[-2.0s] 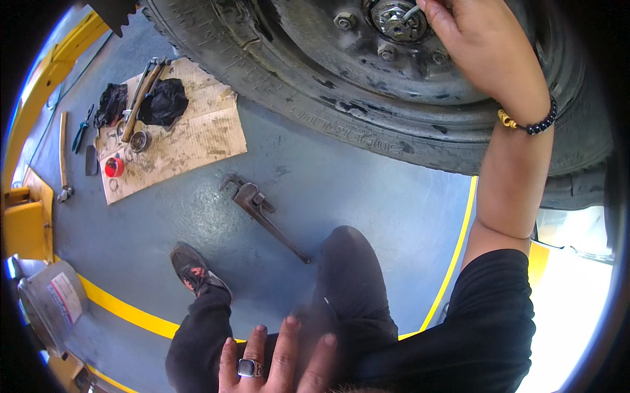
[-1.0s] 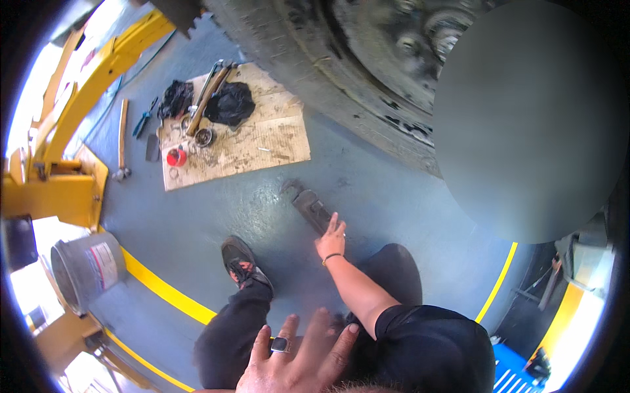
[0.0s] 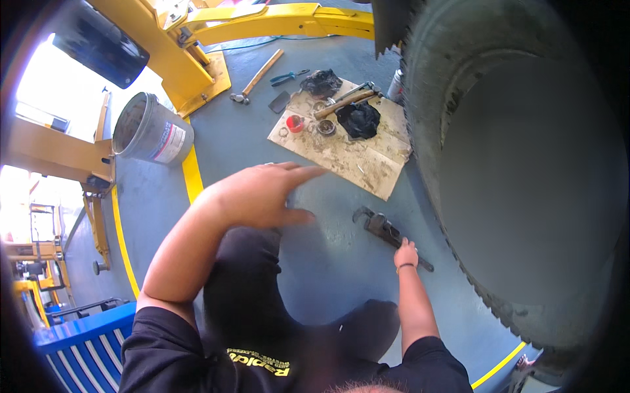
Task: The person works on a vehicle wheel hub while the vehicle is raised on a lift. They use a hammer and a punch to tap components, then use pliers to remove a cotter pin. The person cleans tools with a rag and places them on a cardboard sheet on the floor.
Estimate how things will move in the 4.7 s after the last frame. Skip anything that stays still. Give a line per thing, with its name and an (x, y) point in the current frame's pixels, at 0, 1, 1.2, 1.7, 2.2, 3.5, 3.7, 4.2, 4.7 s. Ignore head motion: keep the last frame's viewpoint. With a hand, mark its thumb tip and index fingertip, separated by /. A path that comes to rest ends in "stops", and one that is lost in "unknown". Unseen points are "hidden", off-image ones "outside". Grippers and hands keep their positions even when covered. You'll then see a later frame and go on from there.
ball-peen hammer with worn wooden handle: (346, 102) (354, 111) (363, 110) (356, 176) (357, 218) (369, 327) (371, 328) (431, 338) (553, 323)
steel punch: hidden hidden hidden hidden (285, 98) (535, 190) (532, 195) (541, 215) (540, 212)
left hand: (305, 219)/(318, 170) (270, 191)/(265, 190) (267, 168)/(263, 166) (303, 96)/(305, 97) (270, 92)/(273, 91) (556, 189)/(565, 185) (551, 204)/(560, 201) (542, 228)/(549, 225) (542, 224)/(549, 224)
right hand: (398, 249)/(405, 238) (359, 107)/(370, 114) (370, 107)/(370, 109) (361, 204)/(367, 201) (360, 243)/(368, 235) (349, 339)/(366, 331) (351, 340)/(367, 333) (400, 343)/(407, 332) (542, 327)/(528, 323)

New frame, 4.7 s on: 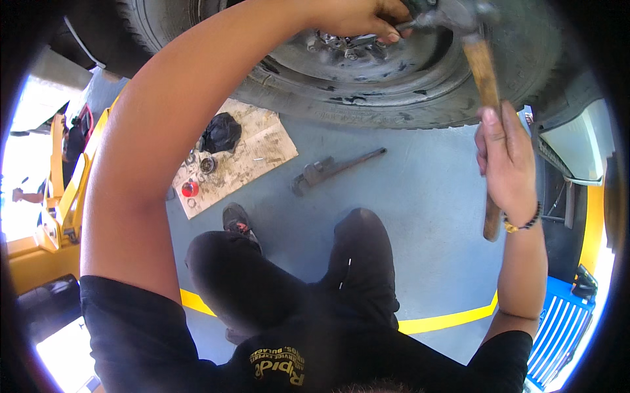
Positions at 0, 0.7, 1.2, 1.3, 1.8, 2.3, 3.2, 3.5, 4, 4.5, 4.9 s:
ball-peen hammer with worn wooden handle: (488, 103) (508, 109) (535, 143) (496, 93) (510, 102) (516, 110) (508, 91) (535, 107) (521, 122) (546, 165) (496, 114)
left hand: (395, 39)/(403, 31) (396, 38)/(399, 31) (394, 35)/(395, 30) (391, 33)/(392, 27) (394, 36)/(397, 29) (393, 39)/(394, 31) (377, 37)/(380, 29) (379, 38)/(382, 31) (381, 43)/(385, 37) (383, 46)/(387, 37) (370, 45)/(376, 38)
right hand: (498, 105)/(483, 114) (502, 100)/(492, 113) (526, 100)/(512, 104) (495, 103)/(485, 115) (518, 103)/(508, 114) (499, 105)/(494, 119) (500, 103)/(499, 112) (522, 107)/(515, 117) (529, 121)/(515, 128) (566, 133)/(548, 126) (502, 127)/(492, 135)

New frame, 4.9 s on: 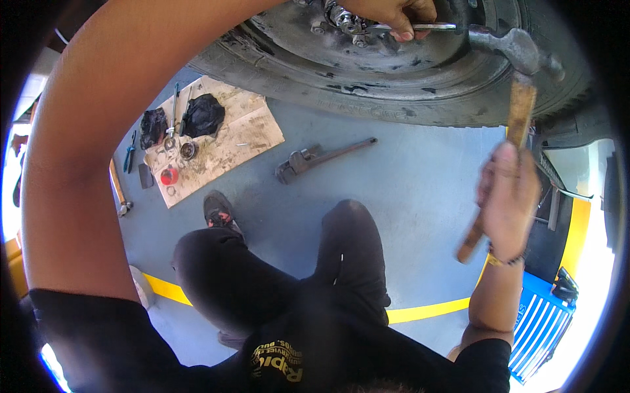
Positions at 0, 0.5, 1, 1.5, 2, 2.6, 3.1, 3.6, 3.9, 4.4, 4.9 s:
ball-peen hammer with worn wooden handle: (515, 133) (515, 136) (547, 195) (545, 162) (544, 238) (291, 188) (261, 146) stops
steel punch: (413, 28) (426, 33) (426, 30) (419, 32) (455, 124) (200, 220) (207, 220) (203, 222) (203, 241) (210, 192) (213, 174)
left hand: (402, 38)/(408, 30) (416, 44)/(420, 37) (410, 46)/(418, 38) (405, 44)/(412, 38) (411, 121)/(429, 118) (199, 218)/(193, 214) (210, 223)/(205, 214) (201, 233)/(201, 225) (201, 253)/(200, 247) (210, 201)/(209, 192) (249, 143)/(253, 140)
right hand: (525, 153)/(509, 155) (500, 143)/(485, 162) (572, 178)/(549, 168) (551, 161)/(528, 165) (544, 232)/(530, 219) (287, 194)/(291, 189) (267, 197)/(267, 190) (278, 221)/(279, 218) (278, 220)/(278, 214) (301, 216)/(300, 208) (310, 212)/(309, 205)

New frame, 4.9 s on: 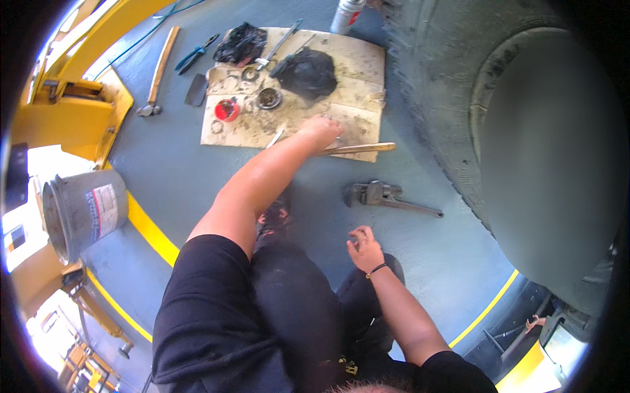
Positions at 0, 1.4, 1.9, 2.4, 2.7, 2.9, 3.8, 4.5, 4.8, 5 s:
metal cotter pin: (338, 138) (591, 189) (593, 203) (586, 209) (587, 199) (588, 203) (583, 194) stops
vehicle wheel with tire: (522, 138) (522, 138) (522, 138) (522, 138) (522, 138) (522, 138) (522, 138) (522, 138) (585, 197) (579, 176)
left hand: (328, 135)/(332, 133) (576, 170)/(586, 153) (585, 178)/(591, 170) (582, 182)/(587, 177) (587, 177)/(589, 173) (592, 186)/(590, 178) (582, 174)/(584, 169) unknown
right hand: (348, 243)/(350, 235) (353, 242)/(356, 241) (353, 243)/(354, 240) (352, 243)/(354, 239) (350, 243)/(353, 239) (350, 243)/(354, 239) (349, 242)/(353, 239) (458, 249)/(468, 246) unknown

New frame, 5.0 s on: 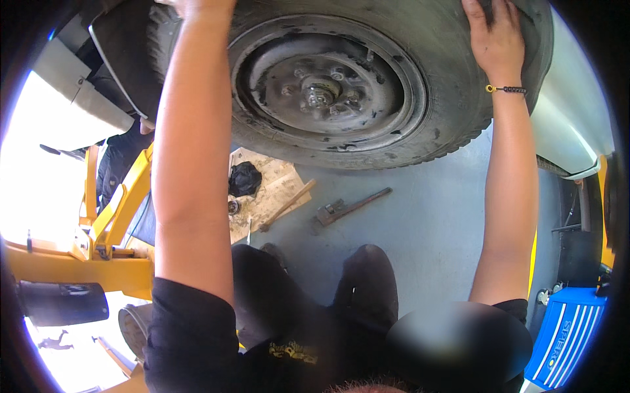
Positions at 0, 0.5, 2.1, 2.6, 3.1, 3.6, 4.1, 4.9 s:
ball-peen hammer with worn wooden handle: (287, 204) (287, 204) (287, 204) (287, 204) (287, 204) (287, 204) (287, 204) (424, 84)
left hand: outside (524, 94)/(520, 77) unknown
right hand: outside (481, 144)/(483, 138) (492, 116)/(508, 115) (313, 252)/(313, 249) (346, 234)/(342, 232) (352, 216)/(349, 208) (320, 213)/(317, 203) (373, 85)/(386, 77)

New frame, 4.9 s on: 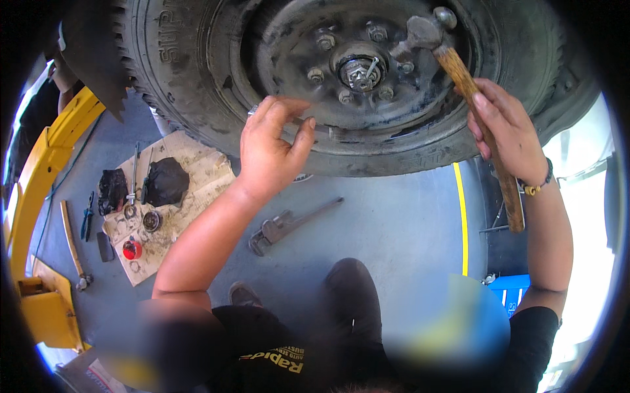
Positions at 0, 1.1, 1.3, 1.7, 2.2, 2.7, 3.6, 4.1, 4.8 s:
ball-peen hammer with worn wooden handle: (474, 103) (478, 97) (473, 109) (488, 98) (462, 113) (465, 110) (256, 237) (242, 198) (242, 198)
left hand: (315, 126)/(309, 110) (335, 110)/(330, 90) (342, 101)/(336, 81) (299, 91)/(291, 76) (293, 89)/(283, 74) (293, 102)/(284, 86) (217, 259)/(210, 251) (118, 224)/(109, 224) (108, 246)/(95, 234)
right hand: (478, 94)/(461, 86) (475, 82)/(458, 92) (474, 83)/(456, 95) (478, 78)/(462, 92) (458, 91)/(452, 111) (463, 98)/(449, 112) (264, 242)/(262, 233) (273, 258)/(266, 250) (331, 265)/(327, 260)

